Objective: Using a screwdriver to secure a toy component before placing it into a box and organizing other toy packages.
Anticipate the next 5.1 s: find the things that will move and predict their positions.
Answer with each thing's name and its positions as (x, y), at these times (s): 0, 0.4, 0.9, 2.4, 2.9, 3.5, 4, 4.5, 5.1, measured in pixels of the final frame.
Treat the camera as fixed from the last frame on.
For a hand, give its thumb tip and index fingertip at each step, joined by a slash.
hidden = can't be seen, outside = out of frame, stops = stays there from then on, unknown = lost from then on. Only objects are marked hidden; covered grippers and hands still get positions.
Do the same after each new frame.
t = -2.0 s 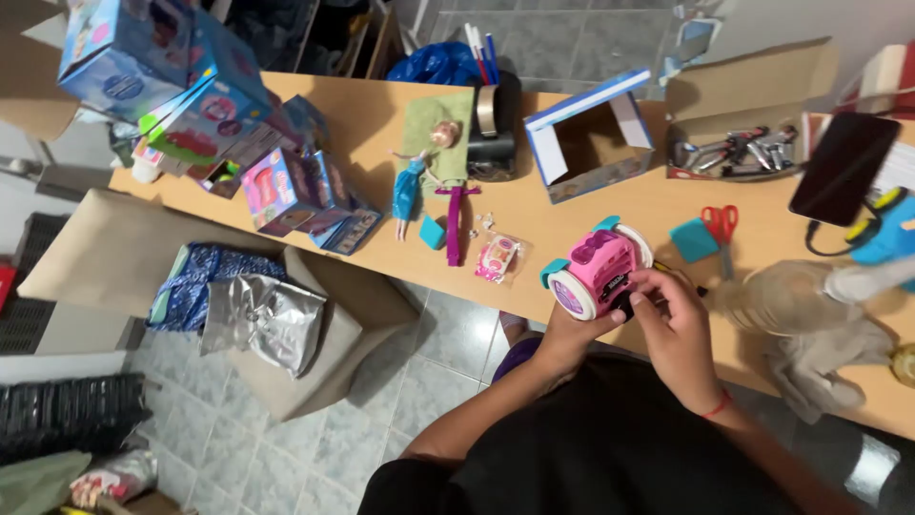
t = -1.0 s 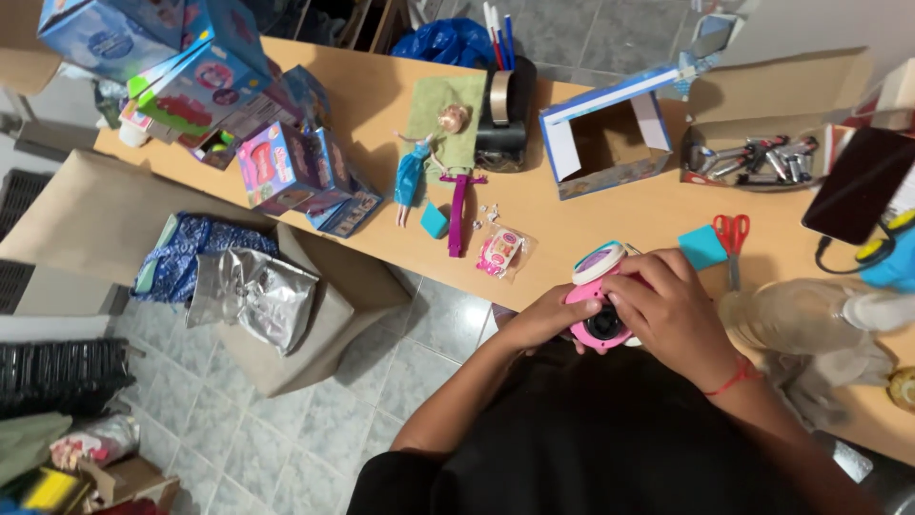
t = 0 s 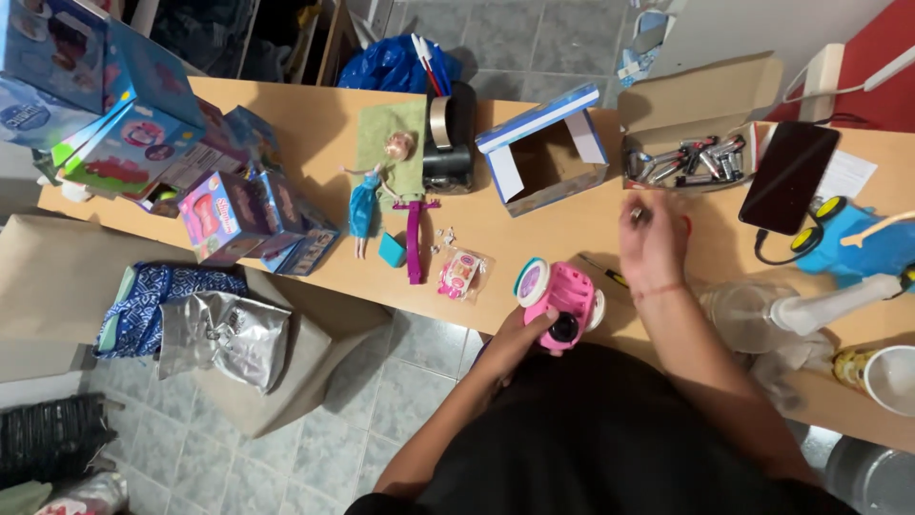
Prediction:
pink toy scooter base with white wheels: (560, 302) (549, 296) (524, 296) (475, 265) (444, 254) (421, 240) (429, 252) (444, 274) (507, 288)
flat teal battery cover: (645, 252) (645, 252) (645, 252) (458, 255) (423, 246) (423, 245) (428, 254) (446, 278) (511, 289)
left hand: (563, 308)/(556, 297) (545, 300)/(546, 293) (518, 308)/(517, 296) (451, 269)/(468, 272) (425, 256)/(446, 249) (413, 256)/(434, 231) (419, 246)/(424, 230) (436, 270)/(442, 262) (498, 282)/(500, 274)
right hand: (645, 190)/(651, 193) (633, 226)/(658, 205) (603, 321)/(598, 313) (472, 251)/(472, 249) (433, 236)/(438, 234) (406, 256)/(403, 248) (544, 281)/(543, 275) (589, 268)/(586, 263) (528, 269)/(532, 262)

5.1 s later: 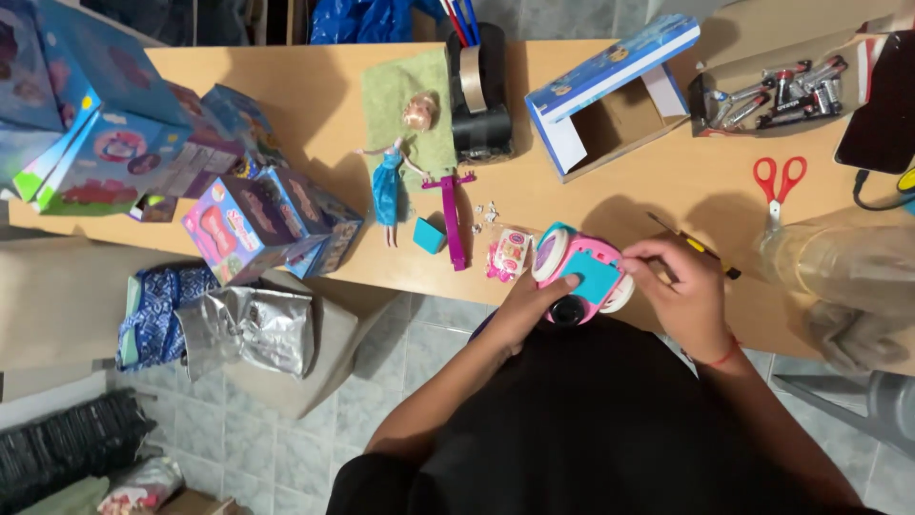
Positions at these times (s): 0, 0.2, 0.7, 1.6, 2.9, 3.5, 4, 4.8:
pink toy scooter base with white wheels: (583, 275) (599, 276) (625, 286) (664, 301) (596, 290) (534, 284) (514, 285) (504, 279)
flat teal battery cover: (589, 276) (609, 278) (629, 290) (684, 315) (610, 306) (543, 298) (519, 288) (508, 283)
left hand: (579, 274)/(568, 256) (602, 281)/(588, 257) (617, 296)/(612, 276) (685, 334)/(641, 273) (613, 320)/(594, 261) (540, 314)/(542, 259) (499, 294)/(521, 267) (487, 287)/(507, 258)
right hand: (618, 257)/(624, 250) (628, 256)/(627, 251) (689, 257)/(682, 264) (730, 334)/(725, 325) (622, 281)/(625, 286) (545, 279)/(547, 275) (644, 304)/(631, 295) (693, 259)/(692, 234)

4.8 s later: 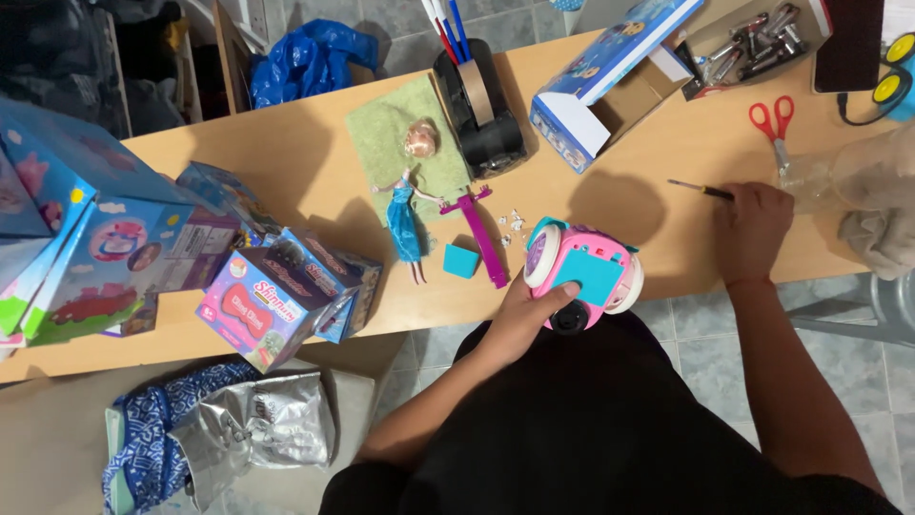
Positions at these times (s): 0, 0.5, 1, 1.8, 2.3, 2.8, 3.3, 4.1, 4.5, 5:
pink toy scooter base with white wheels: (583, 273) (625, 269) (711, 268) (765, 268) (771, 275) (752, 283) (737, 280) (753, 277) stops
flat teal battery cover: (589, 276) (635, 272) (728, 270) (790, 271) (800, 276) (789, 278) hidden hidden hidden hidden
yellow and black screwdriver: (718, 192) (759, 210) outside outside outside outside outside (885, 282) (880, 285) (893, 291)
left hand: (574, 285)/(574, 253) (626, 287)/(613, 255) (721, 291)/(682, 250) (790, 297)/(729, 258) (808, 306)/(736, 263) (793, 307)/(720, 271) (773, 309)/(708, 270) (781, 313)/(718, 278) (776, 317)/(714, 281) (775, 319)/(722, 282)
right hand: (729, 213)/(720, 190) (775, 222)/(781, 204) outside outside outside (907, 280)/outside (892, 279)/outside (841, 303)/(856, 264) (864, 281)/(866, 275) (853, 297)/(861, 277)

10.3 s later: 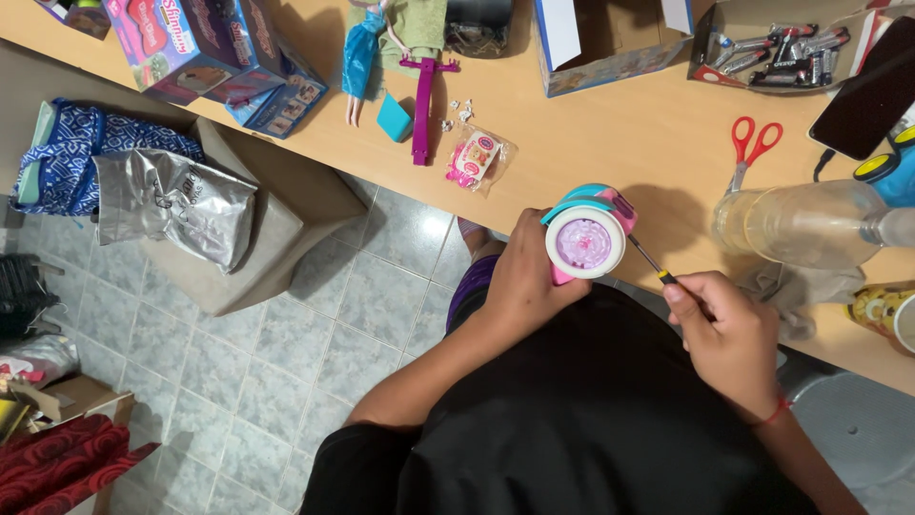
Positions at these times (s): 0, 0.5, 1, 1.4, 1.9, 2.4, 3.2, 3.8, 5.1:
pink toy scooter base with white wheels: (586, 235) (551, 212) (559, 191) (585, 160) (582, 173) (573, 171) stops
yellow and black screwdriver: (671, 282) (650, 239) (648, 221) (641, 215) (642, 202) (629, 201) (627, 209) stops
blue cardboard toy box with flap lid: (615, 40) (615, 40) (615, 40) (615, 40) (615, 40) (627, 20) (633, 37) (622, 49) (620, 49)
left hand: (584, 276)/(558, 221) (542, 228)/(532, 195) (549, 228)/(530, 167) (568, 173)/(574, 153) (556, 178)/(574, 168) (564, 68)/(569, 7) (539, 27)/outside (525, 3)/outside outside
right hand: (675, 290)/(675, 294) (644, 255)/(636, 243) (637, 238)/(631, 236) (632, 229)/(639, 230) (633, 214)/(643, 213) (626, 217)/(638, 208) (649, 82)/(684, 28) (652, 95)/(696, 50) (649, 102)/(693, 55)

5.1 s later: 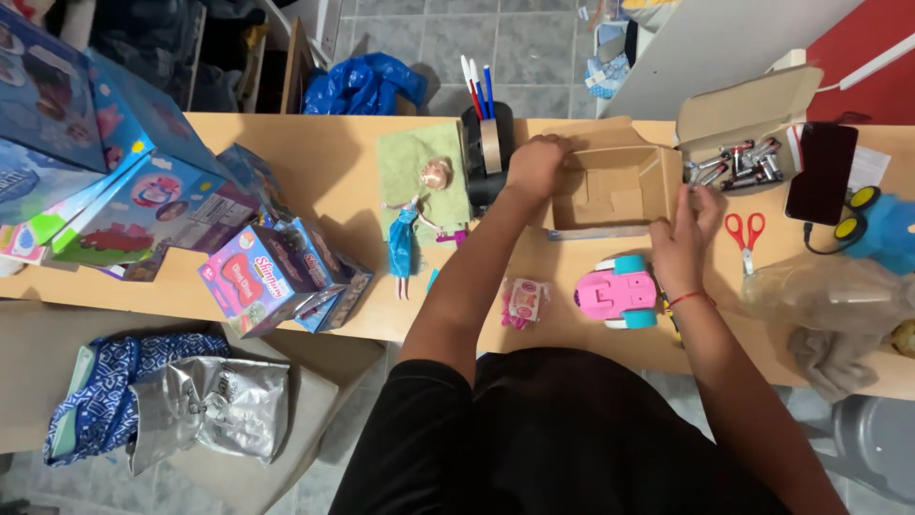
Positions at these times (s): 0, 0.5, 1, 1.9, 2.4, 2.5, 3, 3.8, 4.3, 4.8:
pink toy scooter base with white wheels: (616, 292) (616, 292) (608, 292) (598, 190) (608, 197) stops
purple toy handlebar: (455, 237) (455, 237) (455, 237) (455, 237) (455, 237) (455, 237) (455, 237) (462, 265) (488, 255) (604, 179)
left hand: (564, 160)/(572, 151) (569, 156)/(578, 141) (565, 182)/(567, 158) (550, 249)/(529, 207) (562, 230)/(547, 197) (561, 230)/(546, 198) (523, 258)/(520, 224) (465, 298)/(450, 263) (460, 289)/(444, 259) (460, 289)/(451, 257)
right hand: (659, 225)/(681, 185) (670, 210)/(688, 186) (609, 346)/(606, 262) (599, 225)/(587, 173) (607, 225)/(599, 202) (583, 238)/(580, 215) (597, 234)/(582, 234) (461, 276)/(470, 248) (487, 277)/(498, 252) (629, 209)/(623, 186)

